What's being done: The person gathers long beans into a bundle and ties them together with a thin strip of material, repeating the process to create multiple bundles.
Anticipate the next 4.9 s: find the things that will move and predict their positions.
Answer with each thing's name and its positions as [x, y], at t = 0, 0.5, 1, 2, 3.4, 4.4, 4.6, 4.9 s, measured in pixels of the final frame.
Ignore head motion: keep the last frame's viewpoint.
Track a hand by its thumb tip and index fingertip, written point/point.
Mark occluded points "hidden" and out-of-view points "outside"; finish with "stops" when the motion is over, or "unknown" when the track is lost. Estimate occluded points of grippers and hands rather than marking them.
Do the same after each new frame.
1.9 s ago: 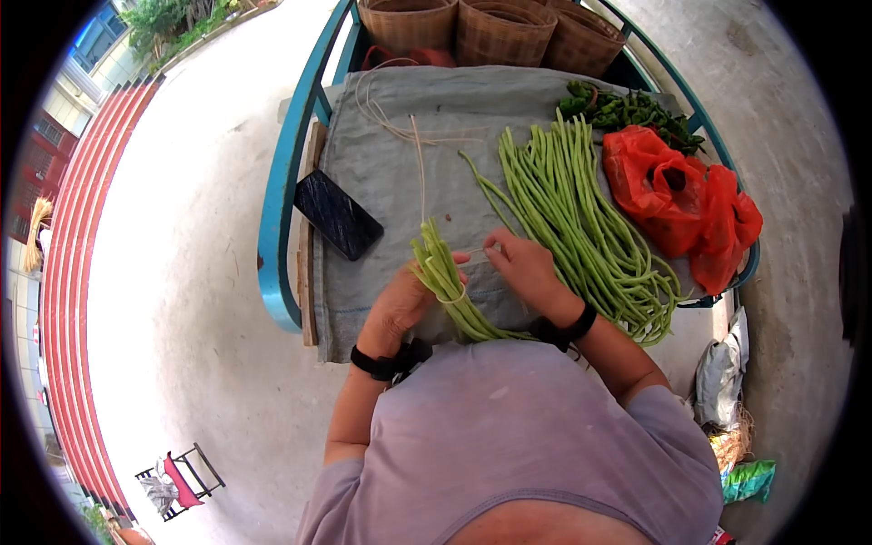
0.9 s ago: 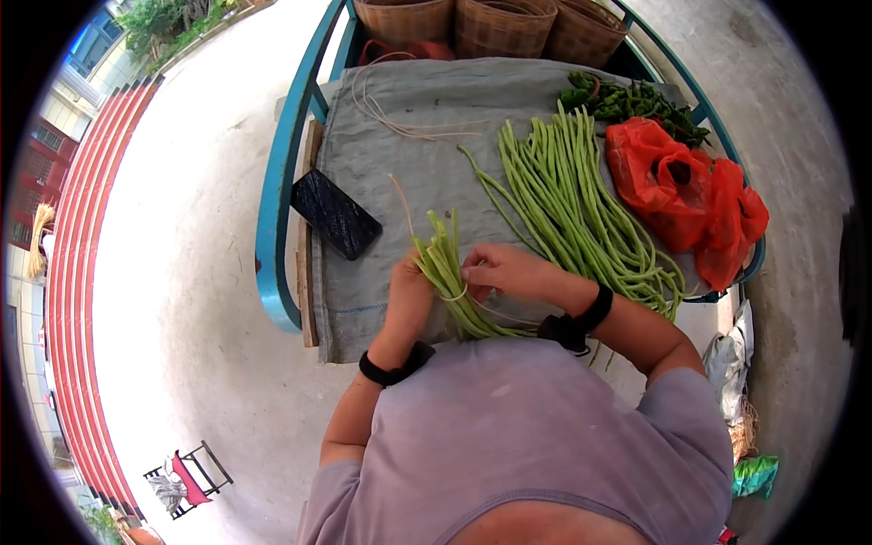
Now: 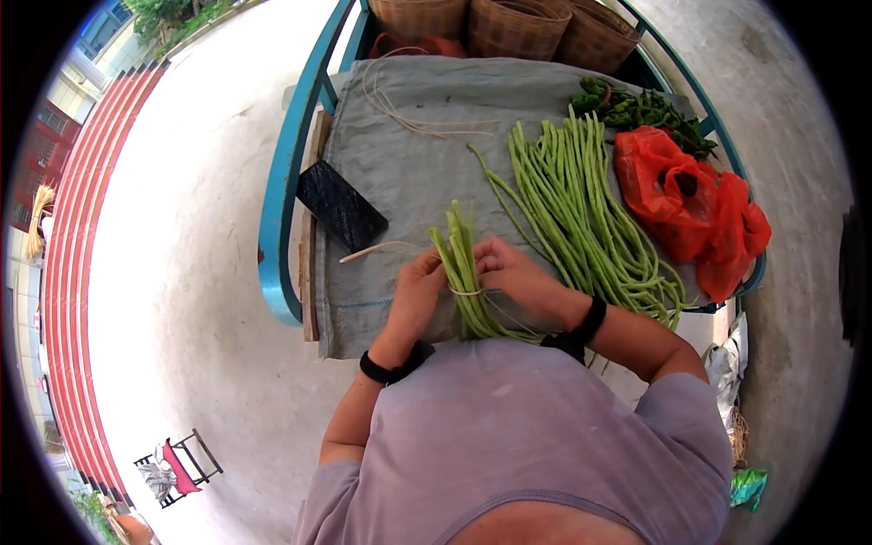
tied bundle of long beans: [473, 311] [470, 312] [463, 314] [463, 317] [363, 290] [443, 224] [424, 217] [347, 199]
thin straw tying strip: [463, 292] [463, 295] [465, 296] [466, 229] [465, 213] [496, 151] [482, 141] [438, 124]
left hand: [453, 260]/[463, 254] [451, 258]/[465, 258] [450, 251]/[465, 254] [472, 257]/[475, 237] [462, 232]/[469, 223] [477, 209]/[488, 214] [457, 192]/[447, 186] [456, 202]/[475, 181]
right hand: [472, 281]/[470, 260] [476, 281]/[469, 267] [478, 265]/[475, 258] [481, 192]/[477, 185] [451, 181]/[445, 175] [506, 261]/[506, 242] [487, 256]/[493, 236] [451, 251]/[456, 223]

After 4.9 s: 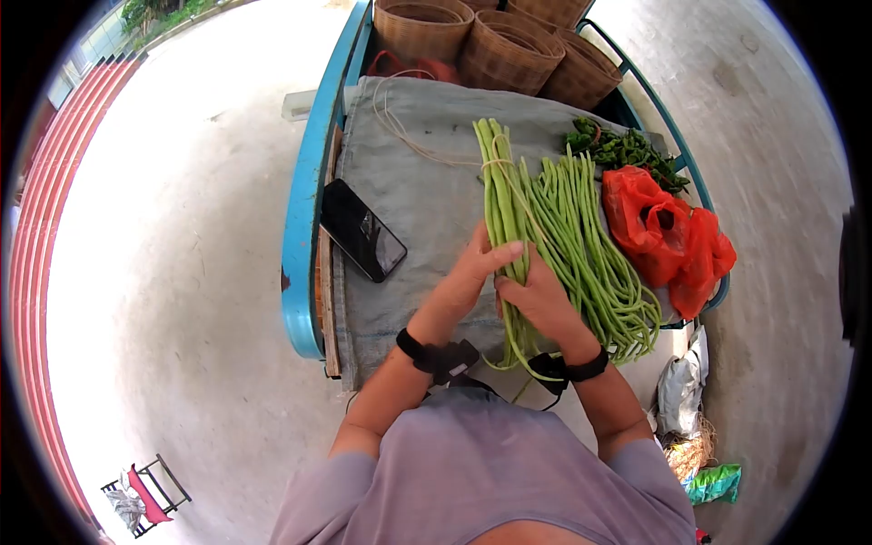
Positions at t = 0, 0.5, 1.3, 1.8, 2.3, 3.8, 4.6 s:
tied bundle of long beans: [511, 245] [477, 283] [470, 256] stops
thin straw tying strip: [496, 163] [438, 171] stops
small loose bunch of long beans: hidden hidden [537, 279] [484, 281] stops
single long green bean: [527, 253] [527, 253] [527, 253] [527, 253] [529, 256] [519, 287] hidden
left hand: [514, 241]/[516, 219] [473, 237]/[478, 241] [519, 261]/[514, 245] [464, 222]/[485, 224] [461, 225]/[485, 228] [472, 229]/[492, 223] [468, 229]/[483, 236]
right hand: [498, 284]/[498, 257] [478, 282]/[480, 253] [536, 283]/[541, 263] [502, 299]/[503, 280] [527, 267]/[531, 255] [524, 306]/[525, 285] [539, 263]/[549, 248]

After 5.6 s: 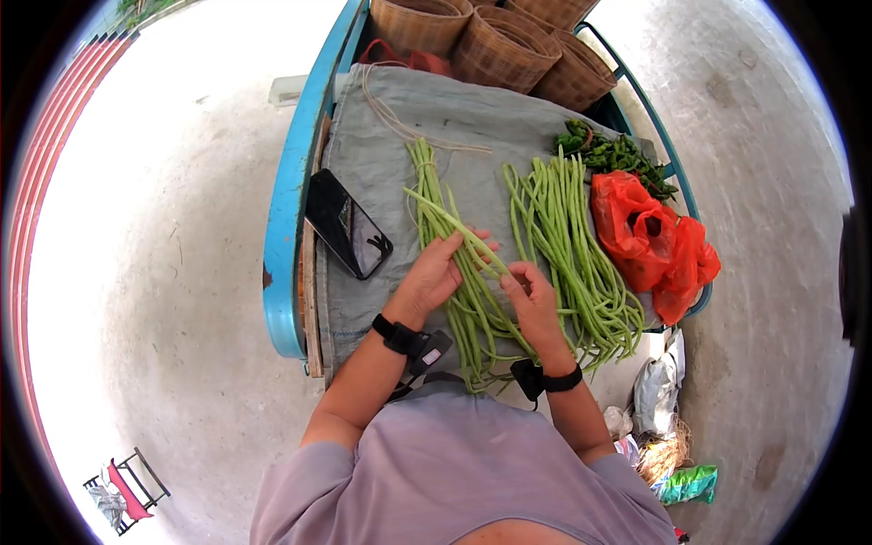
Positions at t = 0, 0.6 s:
small loose bunch of long beans: [490, 266] [488, 286]
right hand: [505, 278]/[508, 276] [508, 313]/[510, 302]

